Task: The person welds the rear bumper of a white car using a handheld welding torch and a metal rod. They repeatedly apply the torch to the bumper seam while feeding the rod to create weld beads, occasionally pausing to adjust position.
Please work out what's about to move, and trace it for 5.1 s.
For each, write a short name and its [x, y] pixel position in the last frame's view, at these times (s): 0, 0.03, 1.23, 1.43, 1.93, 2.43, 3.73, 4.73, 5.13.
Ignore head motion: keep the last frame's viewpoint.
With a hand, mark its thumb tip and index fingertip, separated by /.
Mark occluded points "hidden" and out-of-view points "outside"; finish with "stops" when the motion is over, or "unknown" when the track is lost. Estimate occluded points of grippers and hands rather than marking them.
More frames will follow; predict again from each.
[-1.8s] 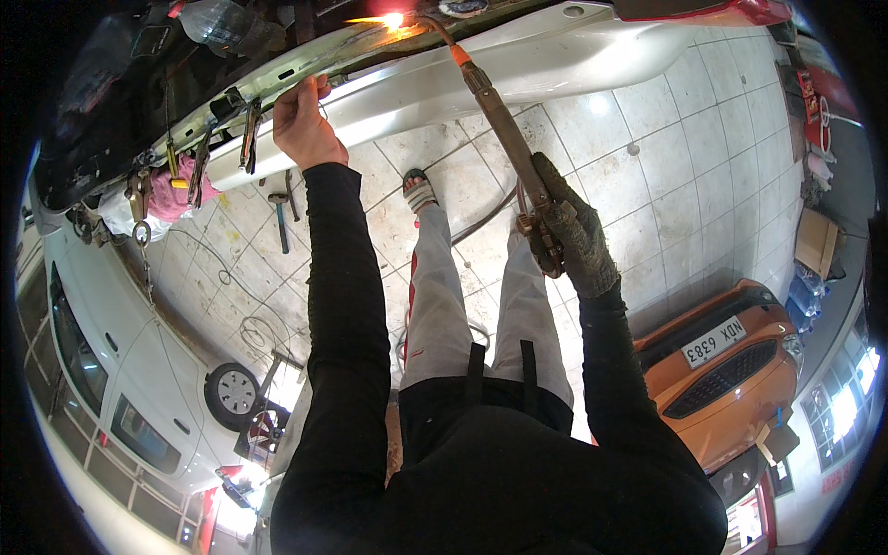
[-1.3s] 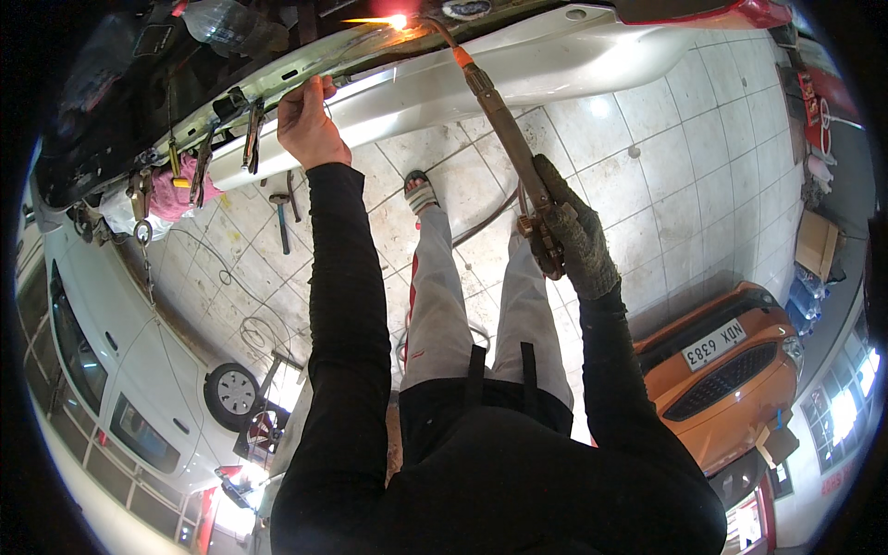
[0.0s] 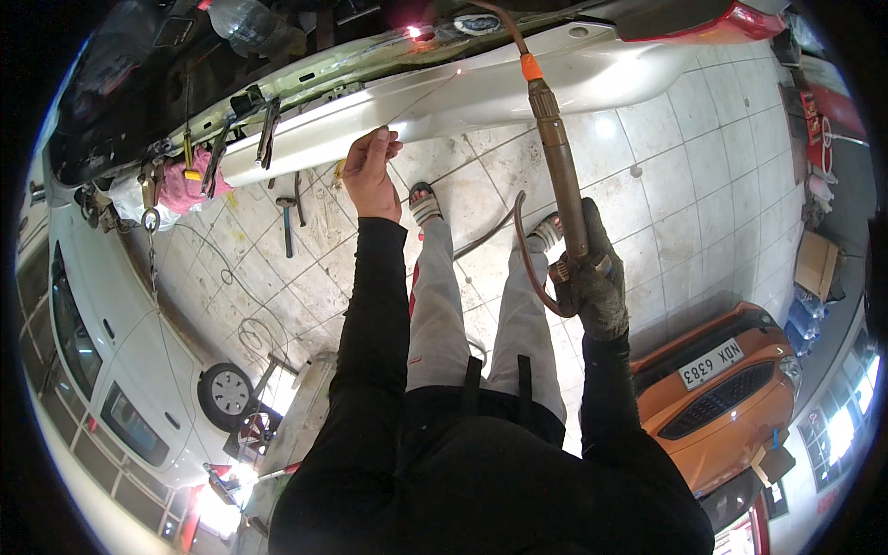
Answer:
gas welding torch: [558, 155] [558, 156] [522, 206] [489, 198] [430, 183] [386, 159] [411, 187] [365, 147] [368, 149]
thin metal welding rod: [420, 101] [420, 102] [379, 156] [302, 147] [248, 102] [346, 46] [379, 63] [364, 45] [366, 43]
left hand: [381, 135]/[382, 133] [381, 137]/[383, 134] [350, 165]/[359, 156] [316, 175]/[334, 169] [247, 91]/[262, 88] [325, 59]/[322, 55] [348, 93]/[346, 82] [324, 62]/[323, 61] [323, 61]/[323, 61]
right hand: [580, 263]/[584, 206] [584, 267]/[582, 209] [510, 322]/[532, 262] [496, 320]/[496, 250] [398, 287]/[417, 236] [359, 253]/[374, 206] [355, 260]/[382, 230] [337, 226]/[353, 193] [339, 229]/[353, 197]

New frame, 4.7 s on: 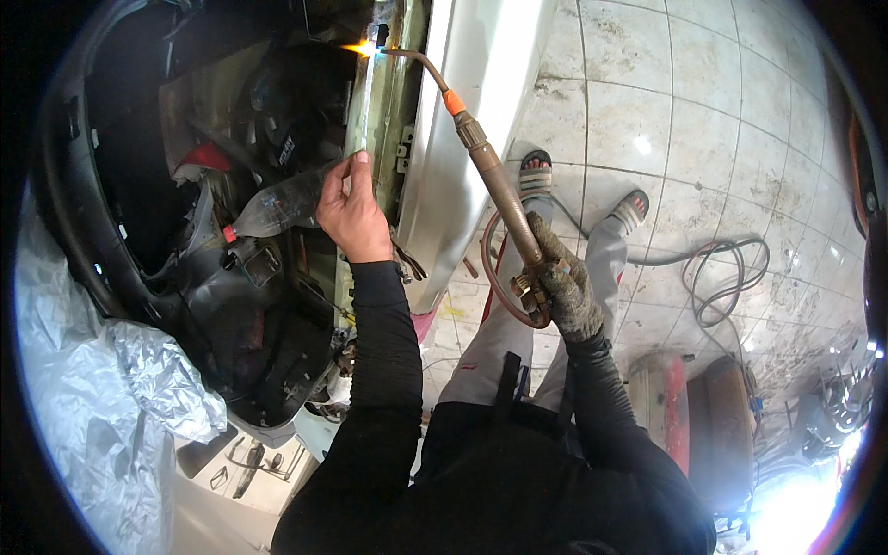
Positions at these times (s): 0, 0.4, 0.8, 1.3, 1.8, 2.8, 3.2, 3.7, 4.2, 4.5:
gas welding torch: [490, 169] [494, 168] [490, 167] [490, 168] [489, 167] [541, 253] [830, 308] [842, 391] [817, 379] [797, 415]
thin metal welding rod: [368, 108] [367, 106] [366, 107] [364, 106] [364, 109] [337, 174] [604, 241] [558, 150] hidden hidden
left hand: [360, 156]/[362, 157] [358, 157]/[361, 157] [358, 156]/[361, 157] [358, 156]/[360, 157] [354, 159]/[357, 159] [344, 248]/[349, 243] [578, 271]/[574, 267] [553, 163]/[558, 169] [508, 309]/[508, 301] [490, 374]/[483, 355]
right hand: [548, 266]/[534, 219] [553, 266]/[538, 222] [549, 265]/[543, 211] [552, 267]/[537, 219] [546, 264]/[537, 219] [619, 397]/[607, 316] [798, 433]/[757, 417] [798, 478]/[779, 463] [762, 482]/[771, 429] [725, 498]/[737, 458]

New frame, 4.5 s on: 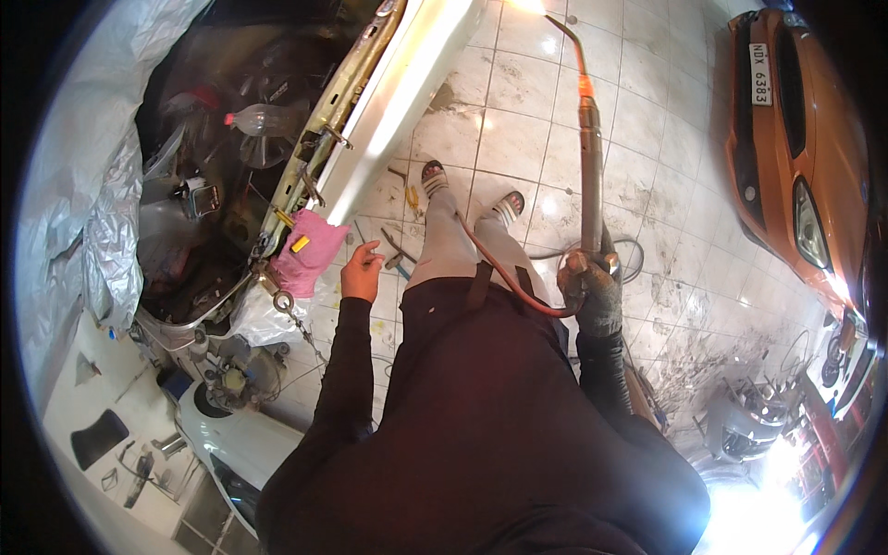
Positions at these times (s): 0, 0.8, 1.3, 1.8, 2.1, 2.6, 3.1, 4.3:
gas welding torch: [590, 160] [519, 134] [528, 138] [608, 178] [644, 187] [644, 206] [614, 210] [654, 195]
left hand: [378, 259]/[375, 242] [510, 228]/[506, 219] [514, 252]/[500, 230] [418, 320]/[413, 322] [384, 254]/[381, 258] [359, 56]/[359, 53] [351, 65]/[348, 63] [357, 91]/[344, 91]
right hand: [581, 258]/[580, 239] [522, 220]/[526, 204] [534, 202]/[539, 217] [603, 225]/[602, 245] [632, 223]/[630, 240] [641, 229]/[633, 237] [608, 232]/[592, 246] [664, 233]/[643, 223]

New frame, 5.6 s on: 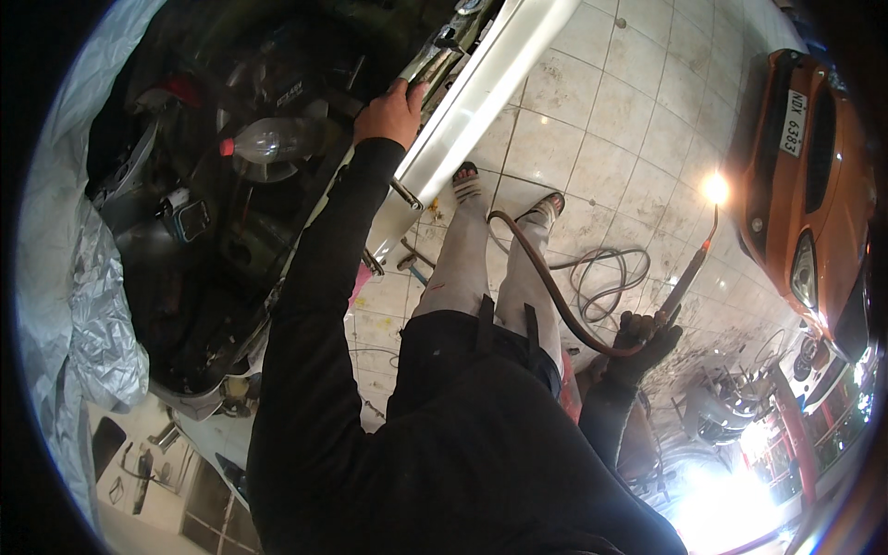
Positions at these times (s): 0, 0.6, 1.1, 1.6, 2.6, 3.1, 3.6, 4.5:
gas welding torch: [683, 284] [683, 284] [686, 280] [712, 287] [736, 291] [718, 253] [687, 229] [607, 46]
small body hammer: [431, 68] [432, 69] [428, 67] [479, 170] [347, 167] [351, 183] stops
yellow-handled screwdriver: [311, 268] [311, 268] [311, 268] [311, 268] [311, 268] [311, 268] [305, 263] [286, 312]
left hand: [427, 86]/[406, 91] [427, 88]/[407, 91] [426, 87]/[405, 92] [471, 203]/[444, 189] [351, 189]/[334, 180] outside [287, 256]/[290, 261] [305, 298]/[311, 308]
right hand: [682, 329]/[661, 319] [683, 329]/[662, 319] [685, 330]/[663, 321] [705, 330]/[688, 322] [733, 336]/[714, 327] [691, 343]/[690, 310] [670, 327]/[682, 258] [704, 150]/[662, 76]

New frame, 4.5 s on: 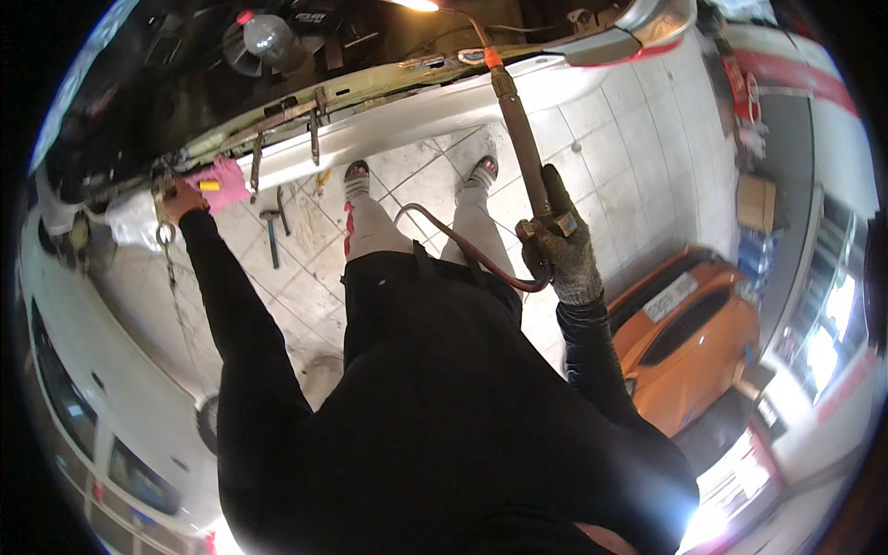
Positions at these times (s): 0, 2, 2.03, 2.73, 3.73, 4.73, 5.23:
gas welding torch: [520, 136] [546, 42] [546, 42] [537, 47] [534, 49] [533, 61] [534, 61]
yellow-handled screwdriver: [165, 180] [470, 101] [470, 102] [463, 98] [455, 92] stops
left hand: [187, 178]/[184, 191] [486, 111]/[474, 108] [485, 110]/[474, 107] [476, 105]/[468, 102] [471, 103]/[462, 100] stops
right hand: [537, 230]/[547, 177] [631, 81]/[598, 46] [630, 81]/[599, 46] [625, 81]/[592, 51] [609, 78]/[589, 62] [602, 92]/[570, 62] [601, 91]/[572, 63]

